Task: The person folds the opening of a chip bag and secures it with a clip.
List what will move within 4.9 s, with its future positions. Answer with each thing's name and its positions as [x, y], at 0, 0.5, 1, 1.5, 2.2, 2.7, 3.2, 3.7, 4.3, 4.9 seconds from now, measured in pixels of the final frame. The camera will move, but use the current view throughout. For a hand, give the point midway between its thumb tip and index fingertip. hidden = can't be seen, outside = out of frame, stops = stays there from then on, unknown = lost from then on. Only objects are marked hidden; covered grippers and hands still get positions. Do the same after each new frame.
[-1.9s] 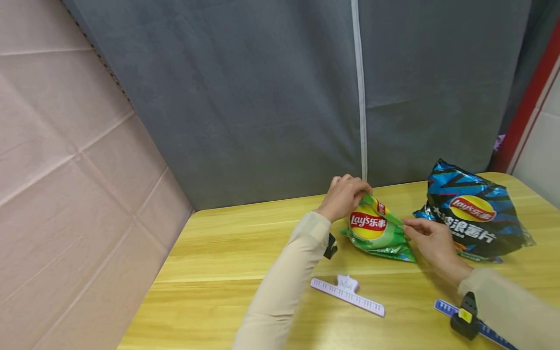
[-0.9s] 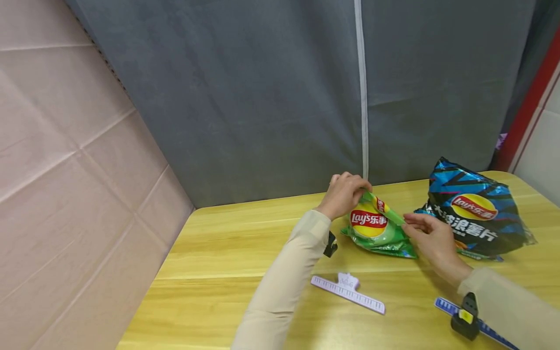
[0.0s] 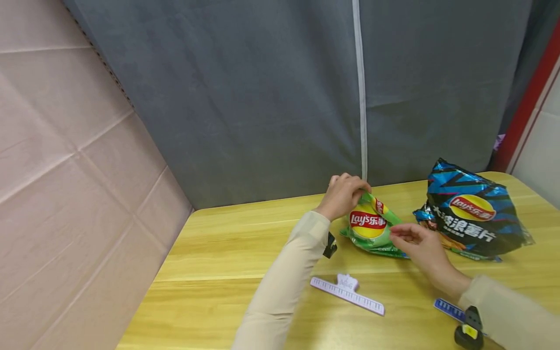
right hand: [392, 233] [376, 248] [362, 259] [355, 270] [354, 282] [351, 288] stops

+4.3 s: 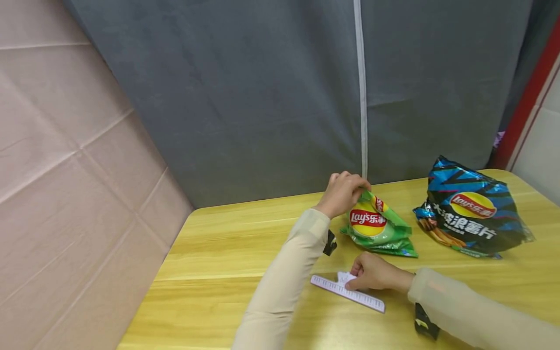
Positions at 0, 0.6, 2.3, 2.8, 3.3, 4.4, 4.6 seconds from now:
light purple bag clip: [347, 291] [347, 291] [352, 289] [354, 288] [359, 283] [373, 269] [375, 266]
right hand: [351, 287] [351, 286] [348, 282] [351, 280] [357, 277] [372, 262] [375, 259]

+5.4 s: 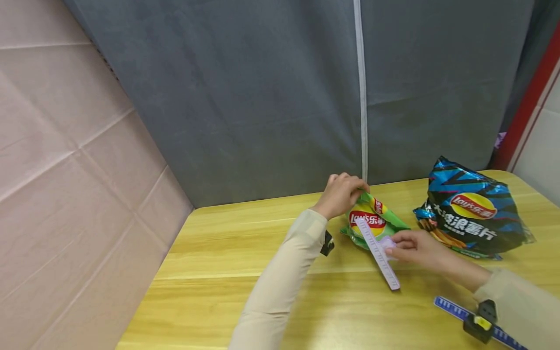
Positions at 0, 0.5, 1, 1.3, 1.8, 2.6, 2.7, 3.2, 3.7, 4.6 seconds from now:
light purple bag clip: [379, 252] [385, 244] [394, 230] [400, 226] [411, 220] [419, 225] [419, 225] [418, 228] [416, 231] [410, 230]
right hand: [388, 249] [396, 243] [407, 231] [415, 226] [428, 220] [433, 225] [433, 225] [430, 226] [427, 230] [420, 227]

